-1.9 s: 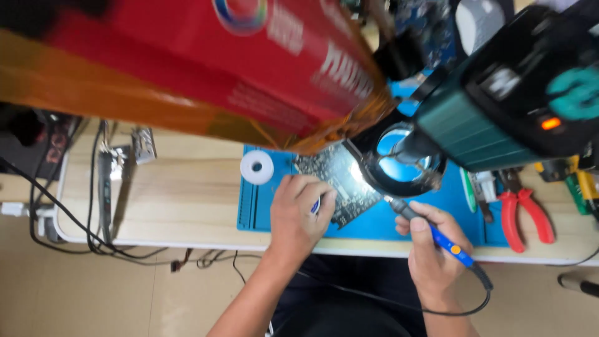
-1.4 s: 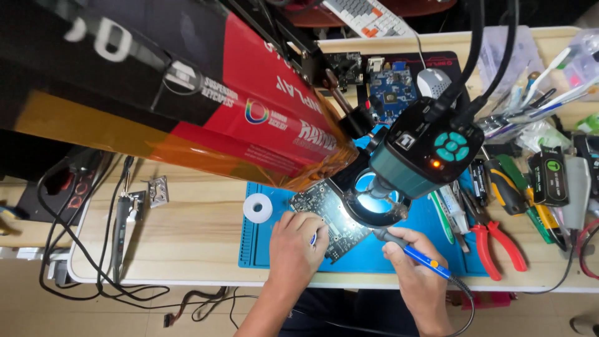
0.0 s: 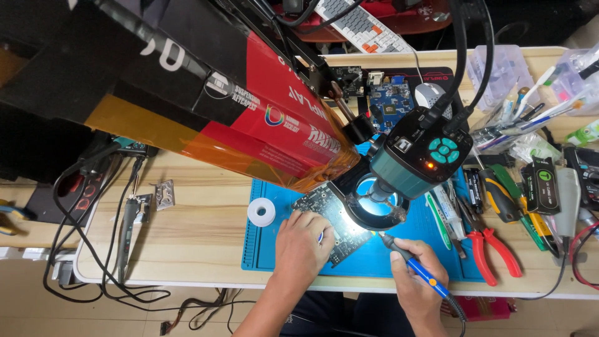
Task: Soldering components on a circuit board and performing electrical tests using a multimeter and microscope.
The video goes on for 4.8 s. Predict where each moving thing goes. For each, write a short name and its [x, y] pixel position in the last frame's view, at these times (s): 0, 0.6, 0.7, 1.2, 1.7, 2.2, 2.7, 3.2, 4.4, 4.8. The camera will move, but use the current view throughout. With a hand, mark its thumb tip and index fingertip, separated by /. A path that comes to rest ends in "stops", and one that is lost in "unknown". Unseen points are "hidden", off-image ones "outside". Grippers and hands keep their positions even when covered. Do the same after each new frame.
solder spool with blue label: [319, 237] [323, 235] [323, 235] [323, 234] [323, 233] [319, 233] [324, 237] [323, 239] [322, 239] [243, 213]
left hand: [325, 226]/[327, 232] [328, 225]/[327, 231] [329, 224]/[328, 230] [328, 225]/[329, 230] [328, 223]/[326, 231] [331, 223]/[332, 225] [333, 225]/[334, 227] [333, 226]/[335, 228] [333, 225]/[334, 227] [250, 203]/[253, 202]

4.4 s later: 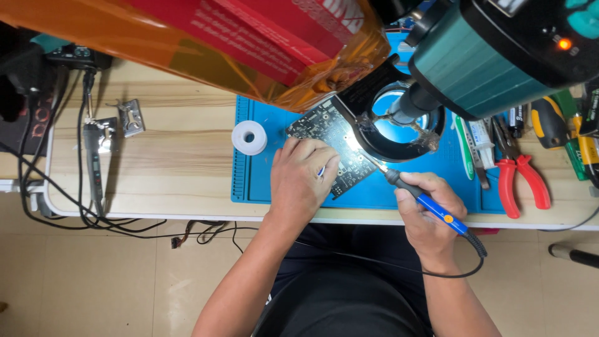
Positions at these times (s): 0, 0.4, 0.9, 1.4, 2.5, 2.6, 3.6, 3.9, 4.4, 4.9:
solder spool with blue label: [321, 172] [224, 142] [218, 130] [206, 130] stops
flat white desoldering wick spool: [249, 138] [249, 138] [249, 138] [255, 138] [325, 188] [327, 189] [343, 201] [325, 180] [322, 179] [320, 178]
left hand: [334, 156]/[336, 157] [231, 129]/[234, 128] [232, 116]/[226, 103] [264, 126]/[263, 124] [342, 167]/[346, 166] [354, 178]/[360, 175] [363, 184]/[364, 183] [338, 157]/[340, 160] [334, 155]/[335, 158] [326, 155]/[332, 158]
right hand: [402, 186]/[406, 177] [403, 183]/[406, 175] [404, 183]/[406, 174] [403, 182]/[406, 174] [403, 186]/[403, 171] [396, 188]/[398, 172] [395, 187]/[403, 177] [406, 188]/[406, 176] [412, 192]/[403, 180] [412, 194]/[405, 182]

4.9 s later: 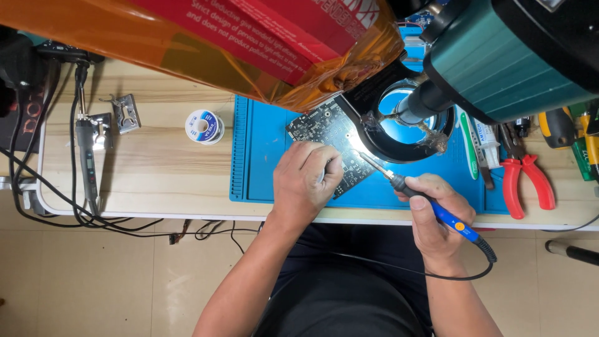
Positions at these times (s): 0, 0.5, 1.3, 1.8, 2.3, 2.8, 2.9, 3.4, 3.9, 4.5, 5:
blue soldering iron: [431, 204] [431, 203] [431, 203] [431, 202] [431, 203] [431, 203] [429, 202] [430, 205] [388, 221] [264, 217] [144, 169]
flat white desoldering wick spool: [322, 177] [323, 176] [323, 176] [323, 176] [323, 175] [323, 175] [323, 175] [301, 173] [263, 161] [256, 160] [256, 160]
left hand: [328, 153]/[335, 157] [328, 152]/[335, 157] [329, 153]/[335, 157] [329, 153]/[335, 156] [329, 153]/[335, 156] [328, 152]/[335, 156] [328, 152]/[335, 156] [311, 153]/[314, 155] [288, 163]/[266, 144] [276, 252]/[273, 226] [152, 188]/[140, 177]
right hand: [417, 194]/[409, 182] [415, 193]/[408, 183] [414, 193]/[407, 182] [417, 192]/[408, 181] [415, 192]/[408, 181] [414, 193]/[407, 181] [413, 192]/[405, 181] [415, 194]/[409, 178] [363, 214]/[368, 199] [264, 237]/[251, 200] unknown

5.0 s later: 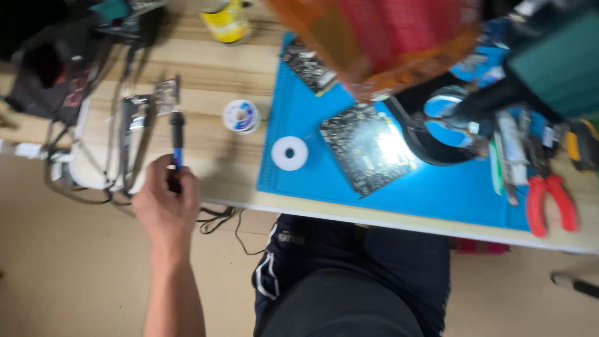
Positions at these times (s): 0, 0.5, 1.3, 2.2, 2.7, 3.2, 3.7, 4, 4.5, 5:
blue soldering iron: [178, 153] [187, 129] stops
glass bottle with yellow label: [223, 19] [223, 19] [223, 19] [230, 29] [222, 37] [268, 139] [307, 159] [322, 164] [321, 164] [247, 91]
thin cotton swab: hidden hidden hidden hidden [466, 173] [411, 215] [406, 217] [390, 210] [388, 197] [415, 197]
left hand: [185, 170]/[175, 159] [185, 154]/[179, 141] [217, 149]/[203, 129] [235, 10]/outside [248, 45]/[206, 33] [278, 158]/[252, 105] [294, 168]/[310, 130] [302, 166]/[326, 137] [296, 163]/[323, 136] [265, 114]/[228, 63]

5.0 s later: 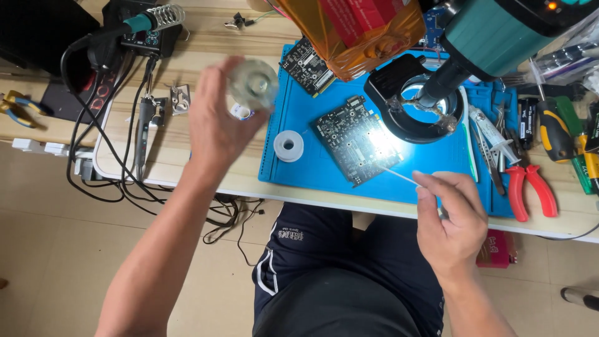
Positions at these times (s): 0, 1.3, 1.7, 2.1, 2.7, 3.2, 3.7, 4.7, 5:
glass bottle with yellow label: [253, 84] [240, 44] [240, 44] [240, 44] [240, 44] [240, 44] [240, 44] [240, 44] hidden
thin cotton swab: [401, 176] [421, 155] hidden hidden hidden hidden hidden hidden hidden
left hand: [268, 108]/[238, 61] [363, 178]/[336, 126] [376, 184]/[348, 123] stops
right hand: [424, 185]/[420, 173] [412, 142]/[416, 158] [409, 147]/[419, 164] [410, 145]/[410, 151] [417, 144]/[414, 143] [412, 145]/[413, 143] [405, 145]/[412, 139] stops

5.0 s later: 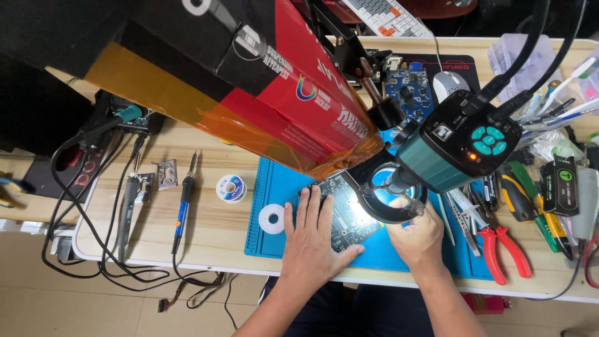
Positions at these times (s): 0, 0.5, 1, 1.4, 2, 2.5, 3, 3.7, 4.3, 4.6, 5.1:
right hand: [389, 208]/[393, 203] [392, 208]/[393, 203] [390, 209]/[393, 205] [387, 209]/[392, 206] [389, 210]/[392, 207] [392, 209]/[393, 212] [393, 208]/[394, 215] [390, 208]/[391, 213] [385, 211]/[390, 209] stops

